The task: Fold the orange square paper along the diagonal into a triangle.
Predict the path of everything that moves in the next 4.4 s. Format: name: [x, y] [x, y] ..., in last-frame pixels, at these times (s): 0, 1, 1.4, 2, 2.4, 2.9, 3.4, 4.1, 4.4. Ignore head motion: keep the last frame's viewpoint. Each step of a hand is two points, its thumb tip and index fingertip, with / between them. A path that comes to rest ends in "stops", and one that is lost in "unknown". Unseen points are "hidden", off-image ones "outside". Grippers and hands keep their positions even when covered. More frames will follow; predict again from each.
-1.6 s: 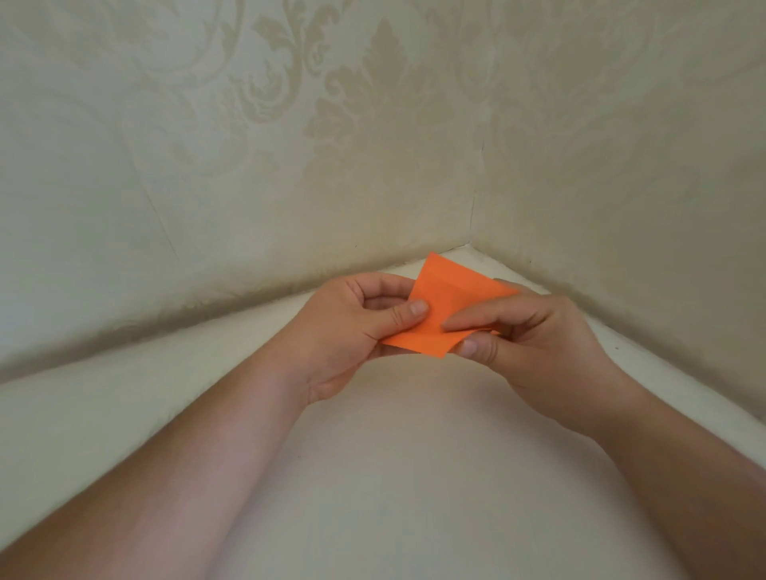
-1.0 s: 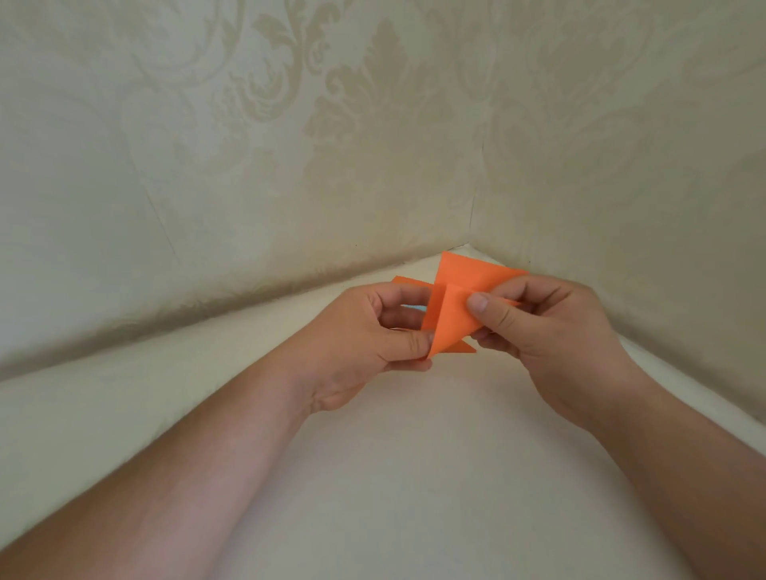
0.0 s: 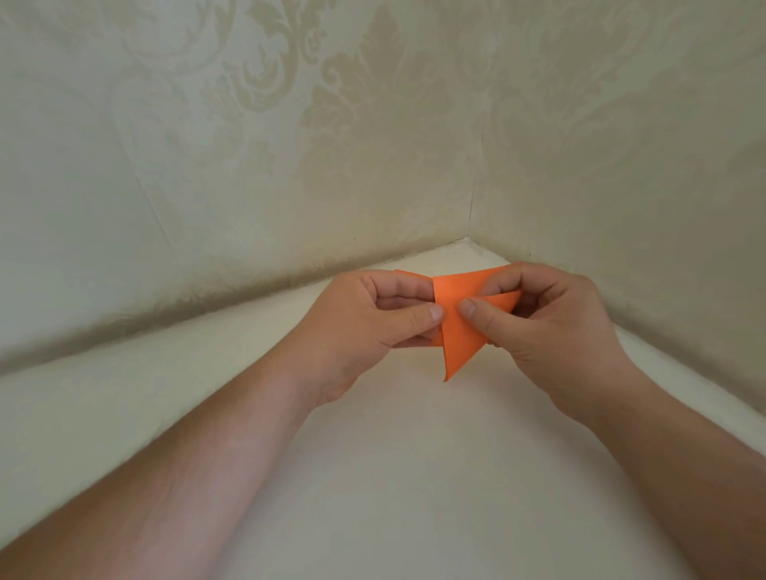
orange square paper: [461, 309] [456, 300] [454, 290] [458, 288] [458, 289] [449, 284] [453, 296] [453, 302] [453, 304]
left hand: [435, 317]/[446, 303] [425, 301]/[430, 307] [420, 294]/[419, 296] [430, 307]/[433, 307] [429, 293]/[435, 298] [419, 287]/[421, 287] [424, 301]/[423, 305] [424, 307]/[421, 312] [422, 310]/[421, 315]
right hand: [461, 306]/[481, 312] [464, 301]/[496, 238] [462, 307]/[491, 242] [465, 303]/[493, 242] [463, 301]/[470, 264] [460, 306]/[469, 325] [458, 311]/[465, 315] [467, 305]/[482, 312] [474, 303]/[500, 315]

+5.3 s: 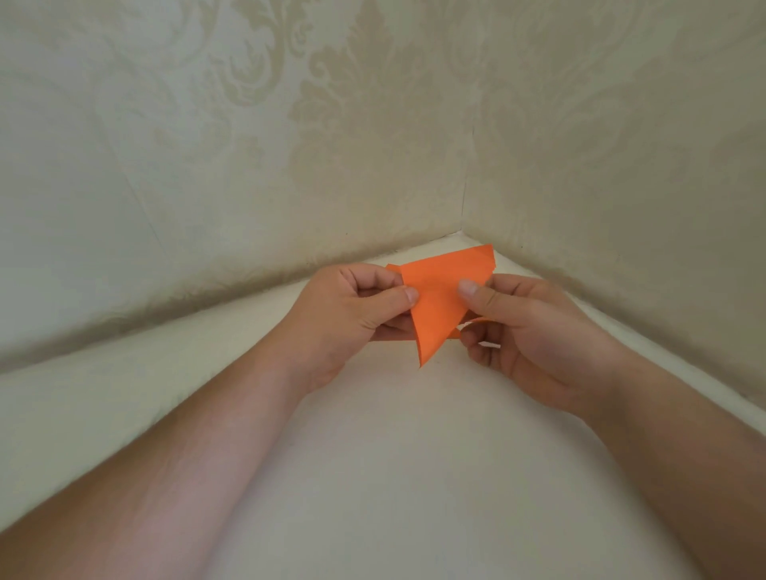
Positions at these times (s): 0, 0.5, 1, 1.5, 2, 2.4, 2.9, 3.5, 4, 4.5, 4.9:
orange square paper: [440, 291] [446, 279] [436, 258] [422, 253] [416, 242] [440, 269] [433, 269] [432, 273] [432, 282] [439, 269] [434, 271]
left hand: [411, 297]/[414, 305] [417, 290]/[418, 293] [406, 271]/[408, 277] [393, 264]/[392, 269] [390, 257]/[394, 260] [410, 277]/[412, 281] [438, 296]/[442, 287] [442, 317]/[440, 305] [441, 321]/[438, 309] [436, 304]/[432, 303] [397, 263]/[398, 263]
right hand: [457, 294]/[450, 309] [441, 304]/[429, 316] [435, 310]/[445, 336] [434, 331]/[430, 352] [446, 314]/[453, 341] [456, 287]/[470, 306] [447, 291]/[470, 314] [448, 293]/[483, 311] [471, 274]/[493, 274] [478, 268]/[486, 275] [473, 271]/[488, 269]

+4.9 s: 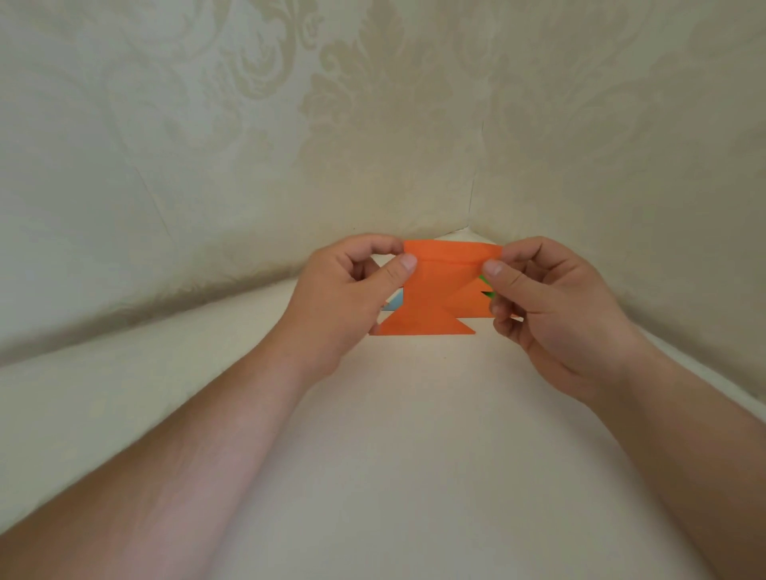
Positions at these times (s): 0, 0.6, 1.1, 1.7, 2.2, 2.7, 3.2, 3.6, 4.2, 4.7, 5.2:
orange square paper: [443, 265] [453, 257] [441, 256] [441, 264] [456, 296] [435, 297] [457, 280] [446, 273] [447, 245] [457, 239] [464, 240]
left hand: [405, 257]/[407, 257] [423, 262]/[422, 258] [418, 276]/[418, 265] [440, 279]/[408, 192] [449, 317]/[454, 217] [401, 257]/[427, 238] [464, 320]/[446, 249] [405, 266]/[401, 250] [409, 305]/[435, 271] [431, 298]/[430, 285] [440, 279]/[429, 281]
right hand: [482, 266]/[498, 264] [481, 265]/[477, 268] [476, 275]/[478, 271] [463, 295]/[452, 281] [499, 256]/[412, 282] [466, 273]/[435, 304] [466, 285]/[499, 273] [469, 283]/[481, 279] [472, 317]/[453, 287] [471, 309]/[470, 283] [468, 277]/[479, 276]

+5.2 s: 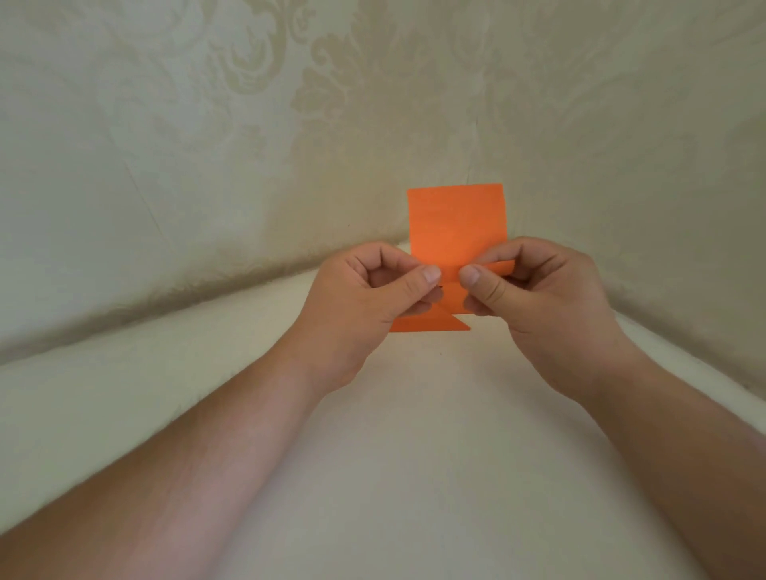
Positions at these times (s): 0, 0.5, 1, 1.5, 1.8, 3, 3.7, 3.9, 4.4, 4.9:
orange square paper: [458, 236] [459, 242] [459, 246] [451, 251] [451, 239] [446, 254] [425, 344] [421, 345] [403, 361] [403, 352]
left hand: [434, 275]/[423, 278] [439, 293]/[416, 245] [436, 290]/[421, 259] [431, 300]/[436, 288] [432, 298]/[442, 295] [409, 290]/[423, 282] [421, 291]/[433, 286] [427, 294]/[437, 289] [426, 314]/[435, 295] [435, 317]/[431, 292]
right hand: [462, 273]/[473, 272] [464, 276]/[487, 274] [462, 284]/[486, 286] [465, 281]/[496, 266] [445, 290]/[453, 269] [456, 298]/[447, 309] [453, 290]/[447, 263] [449, 329]/[433, 273] [445, 320]/[438, 312] [445, 322]/[445, 309]

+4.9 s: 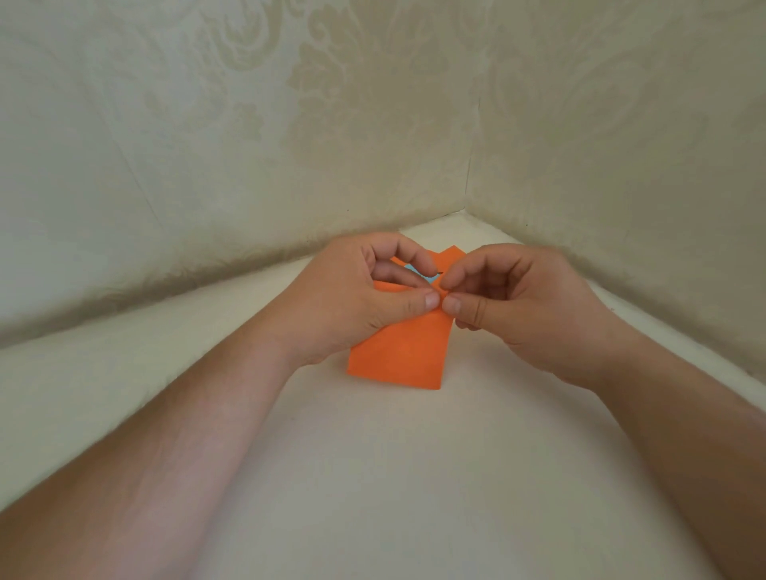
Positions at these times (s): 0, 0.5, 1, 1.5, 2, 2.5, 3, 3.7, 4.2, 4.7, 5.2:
orange square paper: [403, 337] [408, 339] [413, 343] [419, 312] [404, 292] [404, 289] [415, 280] [421, 269] [424, 268] [425, 279] [430, 286]
left hand: [436, 301]/[432, 276] [427, 298]/[436, 273] [429, 303]/[445, 281] [425, 285]/[424, 246] [413, 268]/[420, 256] [416, 273]/[427, 263] [413, 251]/[443, 256] [413, 259]/[426, 260] [407, 261]/[423, 260] [409, 257]/[418, 248] [414, 266]/[427, 256]
right hand: [446, 307]/[446, 293] [453, 294]/[444, 276] [447, 302]/[453, 315] [460, 282]/[464, 288] [474, 287]/[445, 257] [450, 295]/[443, 274] [456, 273]/[460, 270] [462, 269]/[474, 253] [469, 260]/[473, 246] [472, 261]/[470, 253] [475, 268]/[475, 259]

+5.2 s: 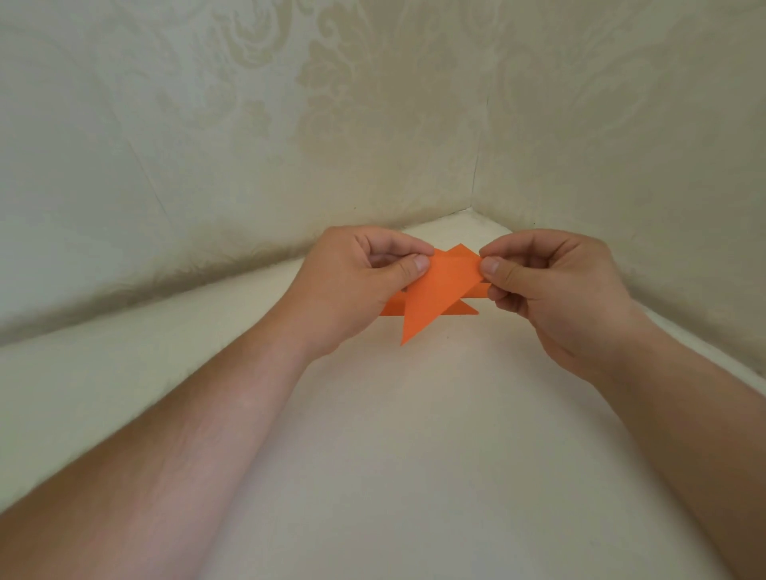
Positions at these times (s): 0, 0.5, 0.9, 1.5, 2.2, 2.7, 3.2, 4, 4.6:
orange square paper: [438, 283] [456, 267] [457, 264] [444, 260] [428, 256] [433, 226] [428, 237] [437, 230] [437, 230]
left hand: [422, 263]/[435, 254] [434, 253]/[444, 240] [429, 255]/[431, 240] [442, 283]/[444, 243] [418, 274]/[417, 227] [451, 278]/[451, 287] [449, 279]/[450, 293] [426, 254]/[419, 267] [394, 228]/[391, 238]
right hand: [483, 266]/[483, 257] [459, 268]/[461, 277] [457, 269]/[460, 284] [464, 261]/[482, 279] [476, 289]/[483, 306] [461, 285]/[464, 308] [464, 288]/[472, 306] [473, 287]/[486, 306] [476, 284]/[488, 304]

